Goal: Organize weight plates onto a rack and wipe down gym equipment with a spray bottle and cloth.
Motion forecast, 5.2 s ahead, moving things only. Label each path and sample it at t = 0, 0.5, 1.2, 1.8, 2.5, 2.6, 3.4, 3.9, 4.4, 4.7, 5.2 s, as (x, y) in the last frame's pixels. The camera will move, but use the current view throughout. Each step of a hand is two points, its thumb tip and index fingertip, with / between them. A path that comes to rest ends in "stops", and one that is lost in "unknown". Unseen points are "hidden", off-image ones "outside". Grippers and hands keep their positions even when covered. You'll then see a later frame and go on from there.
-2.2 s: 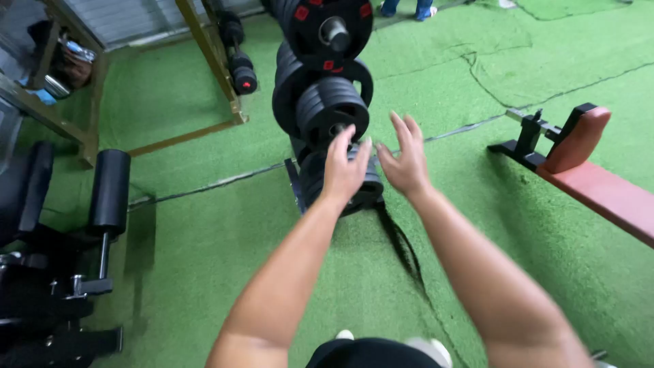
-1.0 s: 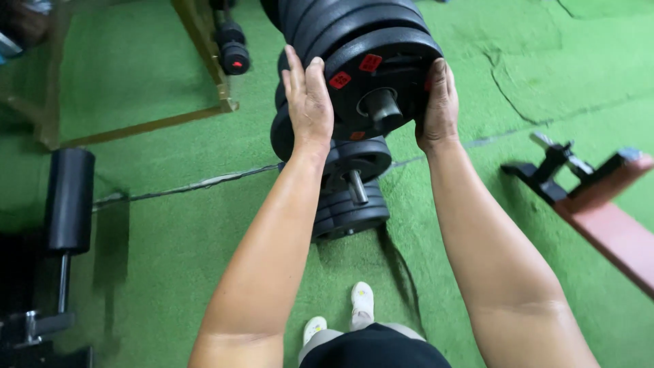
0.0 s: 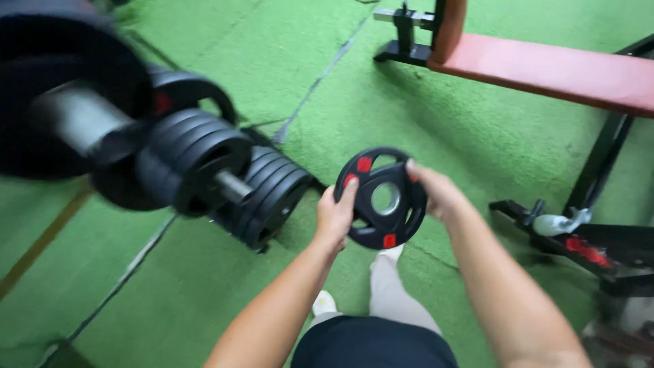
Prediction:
small black weight plate with red labels: (383, 198) (389, 191) (365, 194) (368, 176) (363, 163) stops
small black weight plate with blue and red labels: hidden hidden hidden hidden hidden hidden (71, 103) (84, 104) (136, 129) (248, 159) (391, 156)
left hand: (354, 182)/(355, 189) (375, 181)/(371, 186) (354, 196)/(351, 195) (356, 183)/(346, 173) (372, 165)/(351, 146) (370, 145)/(344, 124) (65, 100)/outside (36, 107)/outside (76, 153)/outside (201, 168)/(161, 140) (376, 141)/(359, 124)
right hand: (410, 164)/(401, 173) (409, 191)/(409, 194) (384, 193)/(388, 198) (384, 178)/(389, 174) (374, 156)/(367, 137) (372, 138)/(364, 118) (115, 81)/(45, 11) (96, 56)/(109, 2) (183, 110)/(184, 67) (277, 145)/(267, 126) (403, 155)/(397, 160)

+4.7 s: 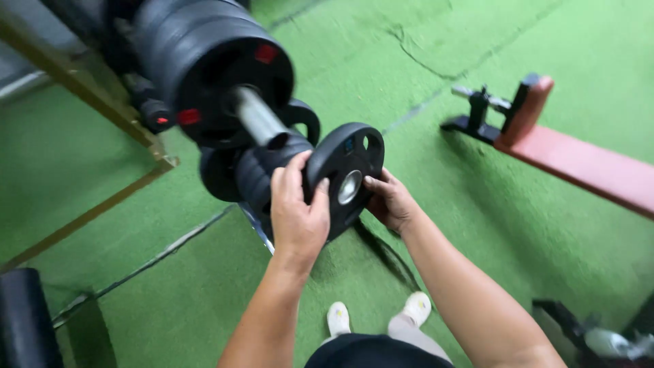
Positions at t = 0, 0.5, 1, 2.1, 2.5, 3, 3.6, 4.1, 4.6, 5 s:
small black weight plate with blue and red labels: (346, 184) (448, 221) (458, 258) (431, 238) (431, 240) (432, 231) stops
small black weight plate with red labels: (235, 96) (235, 96) (235, 96) (235, 96) (235, 96) (235, 96) (235, 96) (235, 96) (235, 96) (281, 84)
left hand: (323, 180)/(306, 152) (443, 202)/(428, 183) (456, 235)/(449, 219) (420, 227)/(423, 216) (420, 225)/(424, 215) (429, 220)/(431, 202) (444, 129)/(429, 94) (302, 71)/(254, 35) (256, 73)/(191, 54) (271, 87)/(209, 58)
right hand: (367, 179)/(360, 162) (463, 222)/(454, 226) (458, 263)/(463, 277) (433, 243)/(451, 249) (434, 244)/(452, 247) (445, 233)/(464, 220) (455, 107)/(466, 68) (313, 88)/(303, 36) (268, 88)/(275, 3) (290, 97)/(305, 20)

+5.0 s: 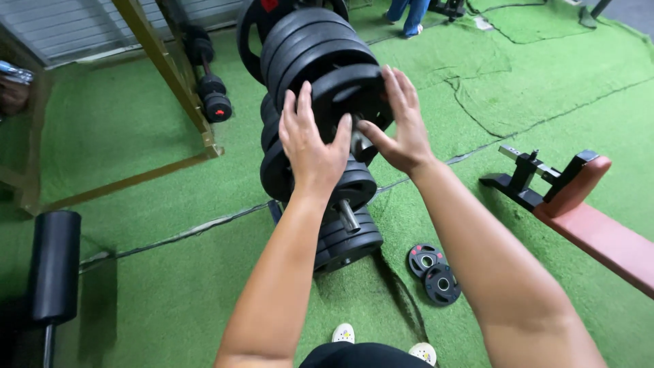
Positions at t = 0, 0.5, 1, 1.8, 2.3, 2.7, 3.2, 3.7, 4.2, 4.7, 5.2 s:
small black weight plate with red labels: (353, 118) (353, 139) (435, 213) (514, 327) (471, 329) (464, 315) (462, 301) stops
left hand: (348, 120)/(304, 84) (335, 136)/(308, 128) (464, 206)/(436, 192) (527, 320)/(517, 290) (467, 311)/(466, 293) (460, 299)/(460, 284) (450, 287)/(457, 282) (473, 292)/(481, 273) (528, 219)/(526, 183) (430, 127)/(410, 82) (382, 88)/(341, 42)
right hand: (360, 132)/(393, 70) (389, 138)/(396, 127) (462, 207)/(458, 198) (513, 328)/(532, 335) (470, 330)/(487, 349) (463, 319)/(480, 334) (464, 313)/(483, 314) (485, 288)/(489, 264) (532, 205)/(539, 173) (421, 128)/(424, 84) (380, 89)/(388, 29)

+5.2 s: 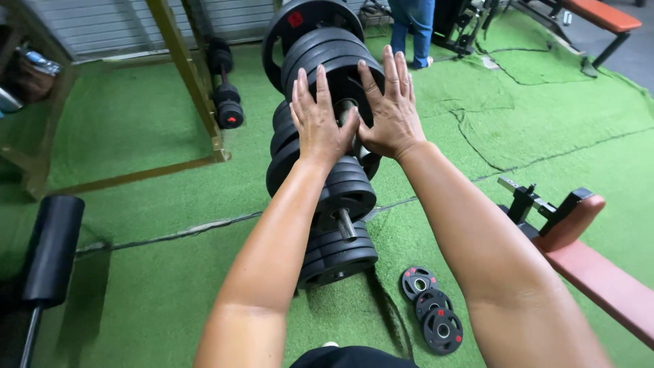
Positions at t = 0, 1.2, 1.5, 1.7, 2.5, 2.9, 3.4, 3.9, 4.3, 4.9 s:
small black weight plate with blue labels: (345, 104) (362, 141) (383, 188) (445, 227) outside (486, 363) (462, 354) (463, 346) stops
left hand: (356, 111)/(318, 66) (345, 131)/(325, 120) (394, 179)/(372, 161) (467, 225)/(456, 200) (528, 351)/(526, 333) (467, 340)/(475, 328) (459, 331)/(472, 324) (448, 332)/(460, 320) (461, 324)/(463, 296) (520, 227)/(504, 187)
right hand: (354, 112)/(361, 60) (417, 125)/(405, 131) (419, 171)/(412, 166) (472, 213)/(455, 209) outside (488, 365)/outside (463, 355)/(484, 367) (467, 359)/(487, 361) (496, 344)/(513, 330) (514, 222)/(520, 192)

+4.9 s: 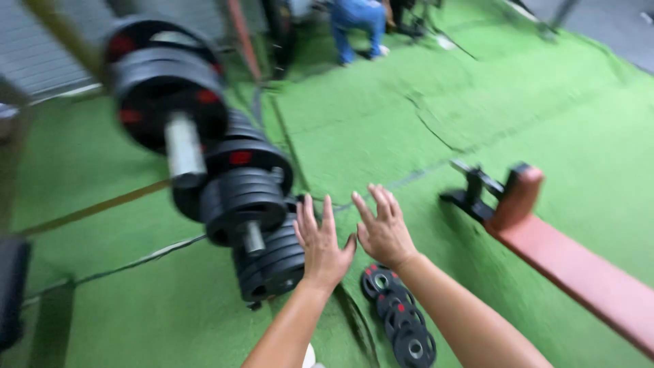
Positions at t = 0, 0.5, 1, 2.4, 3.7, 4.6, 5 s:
small black weight plate with red labels: (174, 118) (174, 118) (174, 118) (283, 256) outside (437, 362) (437, 362)
left hand: (356, 236)/(325, 197) (165, 146)/(103, 121) (140, 111)/(111, 93) (264, 238)/(246, 226) (430, 357)/(441, 338) (414, 349)/(432, 347) (435, 352)/(451, 326)
right hand: (358, 229)/(354, 198) (195, 152)/(175, 121) (164, 114)/(177, 64) (311, 253)/(325, 236) outside outside (436, 360)/(462, 351)

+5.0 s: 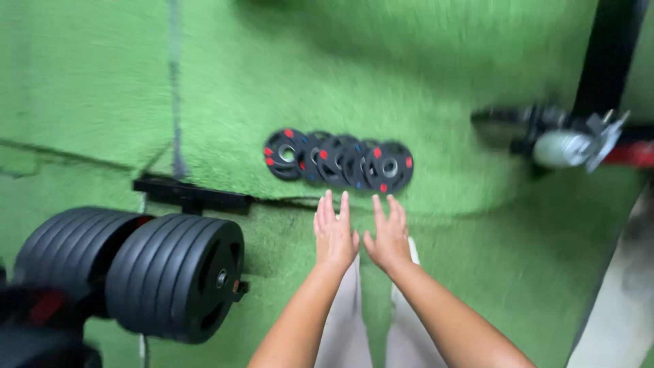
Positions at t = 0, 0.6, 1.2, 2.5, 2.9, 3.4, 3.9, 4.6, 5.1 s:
small black weight plate with blue labels: hidden hidden hidden outside outside outside (347, 281) (295, 193) (286, 131)
left hand: (356, 233)/(343, 192) outside unknown
right hand: (365, 234)/(378, 196) outside unknown

